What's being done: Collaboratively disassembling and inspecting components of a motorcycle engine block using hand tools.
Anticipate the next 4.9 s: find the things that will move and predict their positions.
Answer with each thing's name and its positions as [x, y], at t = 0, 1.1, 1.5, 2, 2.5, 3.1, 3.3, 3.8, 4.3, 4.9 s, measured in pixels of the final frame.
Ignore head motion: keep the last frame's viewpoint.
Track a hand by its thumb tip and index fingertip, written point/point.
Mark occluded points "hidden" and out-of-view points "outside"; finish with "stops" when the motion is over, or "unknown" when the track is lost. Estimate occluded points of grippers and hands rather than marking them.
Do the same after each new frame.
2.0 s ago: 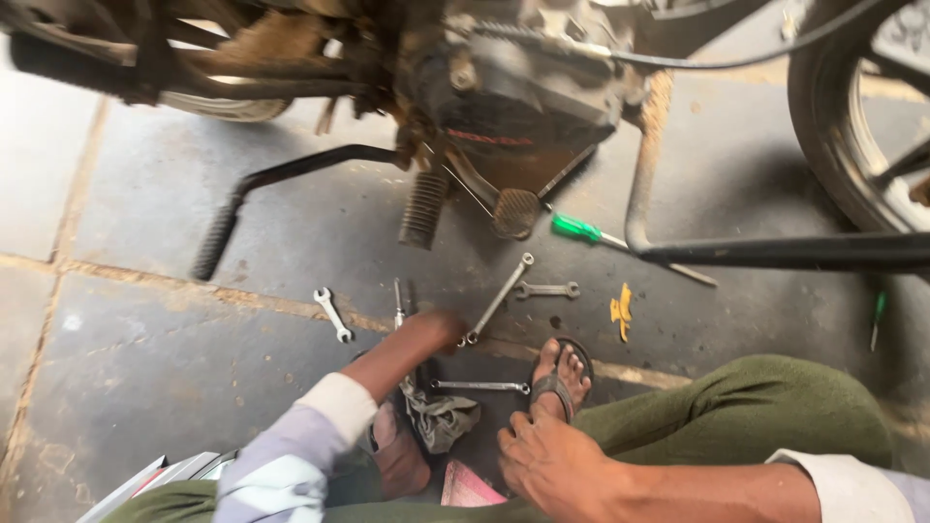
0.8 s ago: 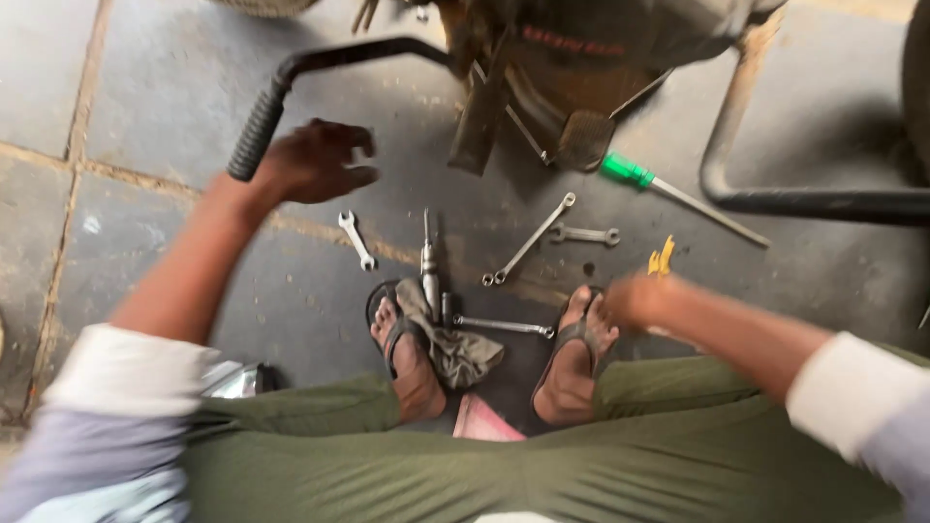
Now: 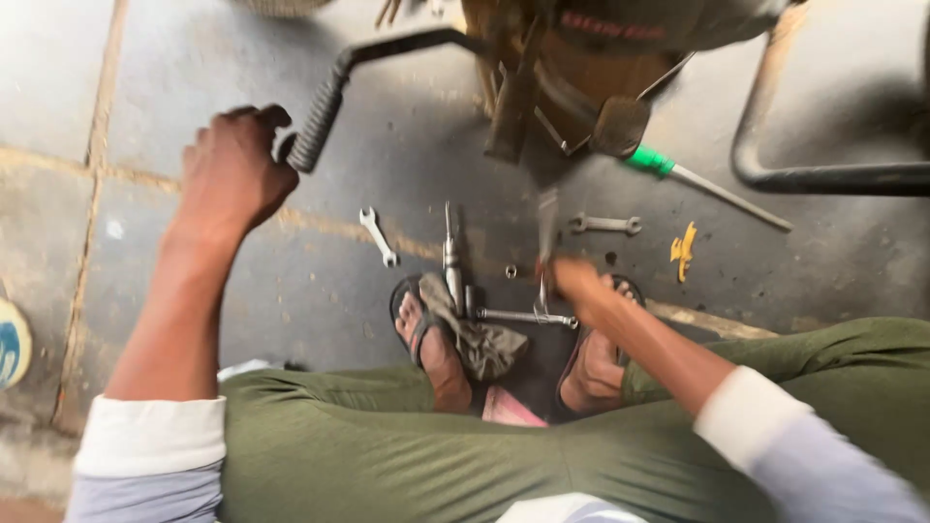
long silver double-ended ring spanner: [545, 254] hidden hidden [474, 156] [489, 149] [539, 133] [550, 135] [535, 123] [529, 121] [471, 174]
left hand: [278, 156]/[284, 124] [501, 79]/[498, 70] [496, 65]/[493, 70] [488, 67]/[482, 77] [498, 60]/[488, 80] [497, 104]/[483, 103] [492, 105]/[482, 108] [498, 93]/[494, 88] [481, 105]/[474, 91] [475, 101]/[470, 88]
right hand: [557, 268]/[546, 273] [449, 129]/[431, 121] [452, 122]/[441, 114] [476, 147]/[478, 164] [490, 131]/[493, 157] [536, 146]/[534, 153] [560, 134]/[546, 143] [570, 163]/[549, 119] [563, 150]/[536, 115] [463, 173]/[458, 175]

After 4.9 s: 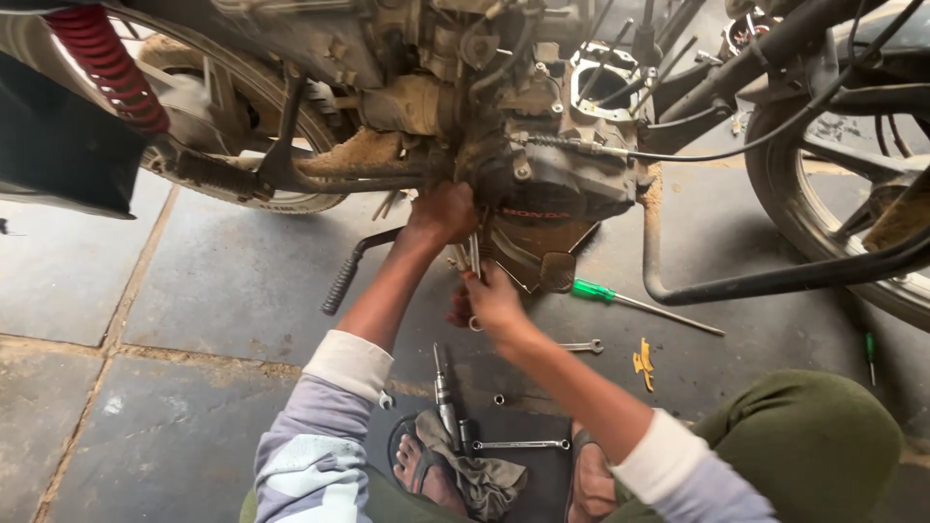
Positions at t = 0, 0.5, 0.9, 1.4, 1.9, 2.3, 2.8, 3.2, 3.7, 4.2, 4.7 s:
long silver double-ended ring spanner: [475, 273] [485, 261] [518, 240] [508, 254] [483, 263] [527, 239] [484, 259] [442, 275] [496, 263] [461, 283] [509, 255]
left hand: [468, 214]/[461, 204] [464, 216]/[460, 208] [464, 215]/[459, 211] [470, 220]/[468, 220] [470, 225]/[464, 213] [469, 226]/[466, 216] [469, 228]/[479, 206] [480, 231]/[479, 211] [470, 227]/[471, 217] [472, 229]/[466, 217] [474, 233]/[475, 214]
right hand: [465, 274]/[460, 276] [487, 256]/[474, 269] [513, 238]/[525, 249] [504, 260]/[503, 267] [480, 269]/[478, 275] [521, 247]/[518, 254] [481, 267]/[480, 273] [432, 272]/[425, 279] [496, 267]/[487, 269] [446, 282]/[446, 282] [508, 256]/[496, 257]

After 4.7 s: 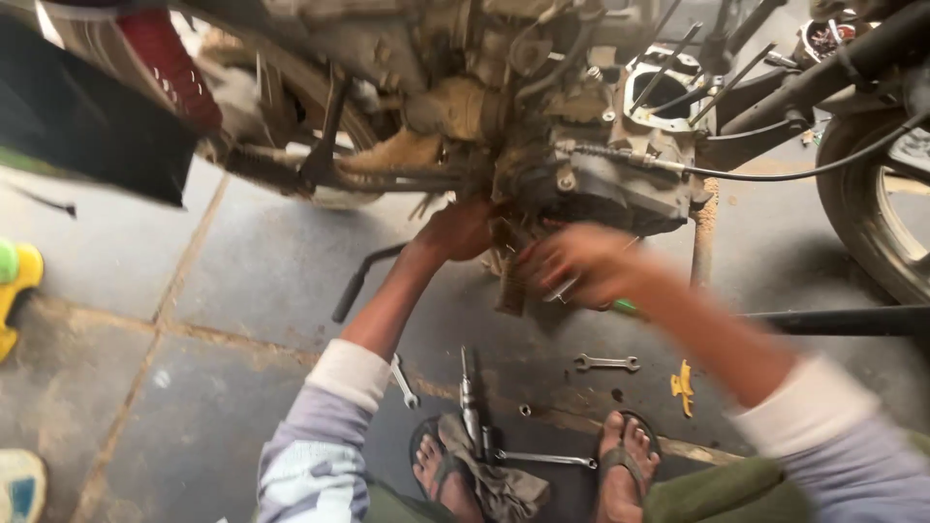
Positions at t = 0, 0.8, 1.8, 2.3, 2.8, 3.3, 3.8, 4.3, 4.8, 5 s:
long silver double-ended ring spanner: [532, 261] [449, 276] [501, 267] [500, 265] [523, 222] [543, 210] [474, 271] [513, 247] [463, 280] [488, 261]
left hand: [497, 235]/[500, 215] [489, 223]/[497, 207] [480, 224]/[492, 208] [477, 226]/[491, 209] [494, 233]/[501, 212] [494, 228]/[495, 213] [491, 217]/[495, 209] stops
right hand: [530, 263]/[518, 262] [444, 278]/[440, 274] [508, 278]/[500, 277] [511, 286]/[497, 273] [540, 229]/[537, 238] [546, 227]/[539, 230] [472, 304]/[468, 293] [509, 267]/[504, 264] [463, 299]/[461, 268] [485, 269]/[483, 258]

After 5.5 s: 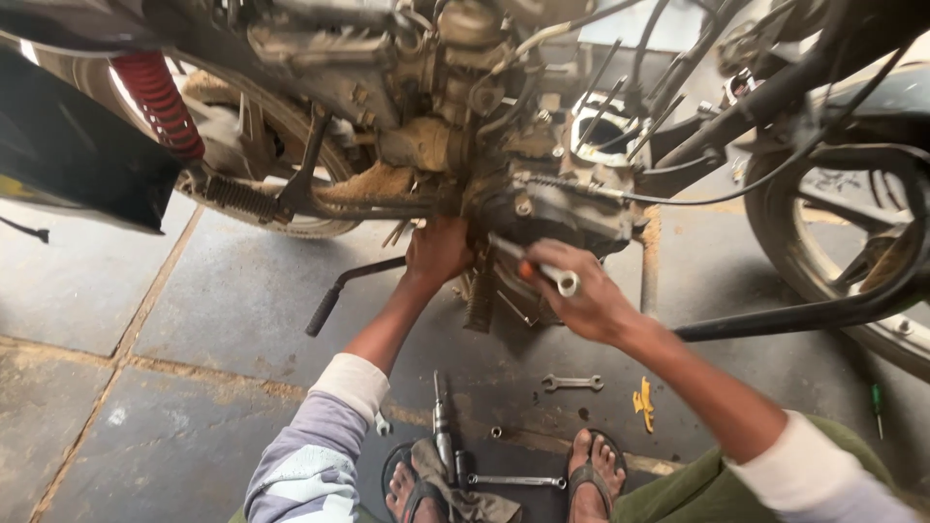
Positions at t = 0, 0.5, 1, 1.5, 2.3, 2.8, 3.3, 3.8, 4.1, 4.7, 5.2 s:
long silver double-ended ring spanner: [527, 260] [556, 306] [569, 312] [579, 308] [480, 294] [450, 301] [498, 263] [439, 305] [436, 303] [517, 243] [439, 306]
right hand: [528, 276]/[529, 273] [557, 323]/[556, 315] [567, 323]/[566, 323] [574, 313]/[578, 323] [469, 308]/[473, 302] [452, 314]/[449, 295] [496, 265]/[493, 265] [438, 319]/[435, 298] [441, 320]/[433, 302] [505, 253]/[499, 256] [449, 318]/[440, 303]

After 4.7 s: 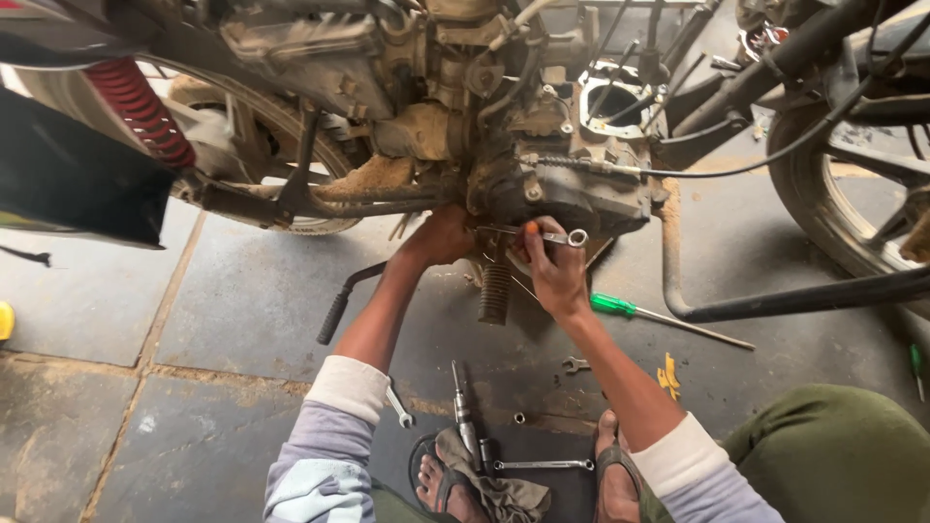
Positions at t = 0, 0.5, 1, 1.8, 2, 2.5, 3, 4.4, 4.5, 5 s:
long silver double-ended ring spanner: [530, 232] [455, 303] [506, 263] [534, 254] [596, 275] [639, 276] [638, 272] [463, 297] [460, 297] [535, 243]
left hand: [484, 238]/[485, 234] [471, 236]/[469, 231] [465, 243]/[462, 240] [475, 232]/[470, 218] [474, 227]/[469, 224] [480, 237]/[468, 224] [482, 244]/[474, 222] [472, 234]/[469, 234] [474, 236]/[471, 233] [479, 228]/[471, 221]
right hand: [518, 244]/[512, 247] [466, 314]/[456, 300] [497, 273]/[494, 267] [536, 265]/[542, 265] [589, 278]/[596, 300] [634, 284]/[634, 305] [633, 286]/[634, 299] [433, 320]/[450, 304] [434, 322]/[452, 310] [536, 240]/[526, 257]

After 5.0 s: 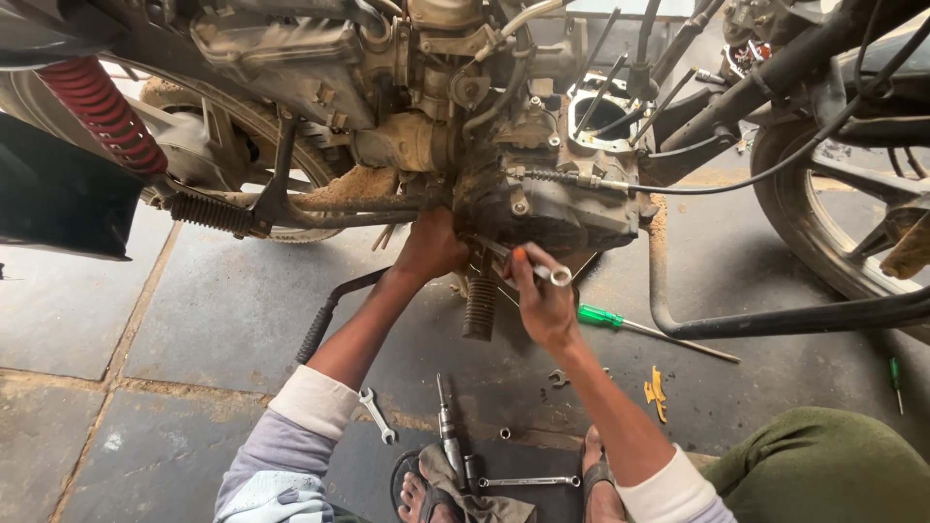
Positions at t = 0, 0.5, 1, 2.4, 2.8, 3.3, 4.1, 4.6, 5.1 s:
long silver double-ended ring spanner: [516, 257] [439, 319] [515, 268] [527, 251] [447, 311] [486, 286] [477, 291] [513, 262] [507, 268]
right hand: [517, 255]/[508, 271] [442, 340]/[436, 319] [513, 268]/[504, 283] [531, 253]/[517, 261] [447, 338]/[440, 317] [483, 299]/[484, 297] [480, 310]/[472, 306] [520, 267]/[515, 277] [501, 287]/[494, 286]

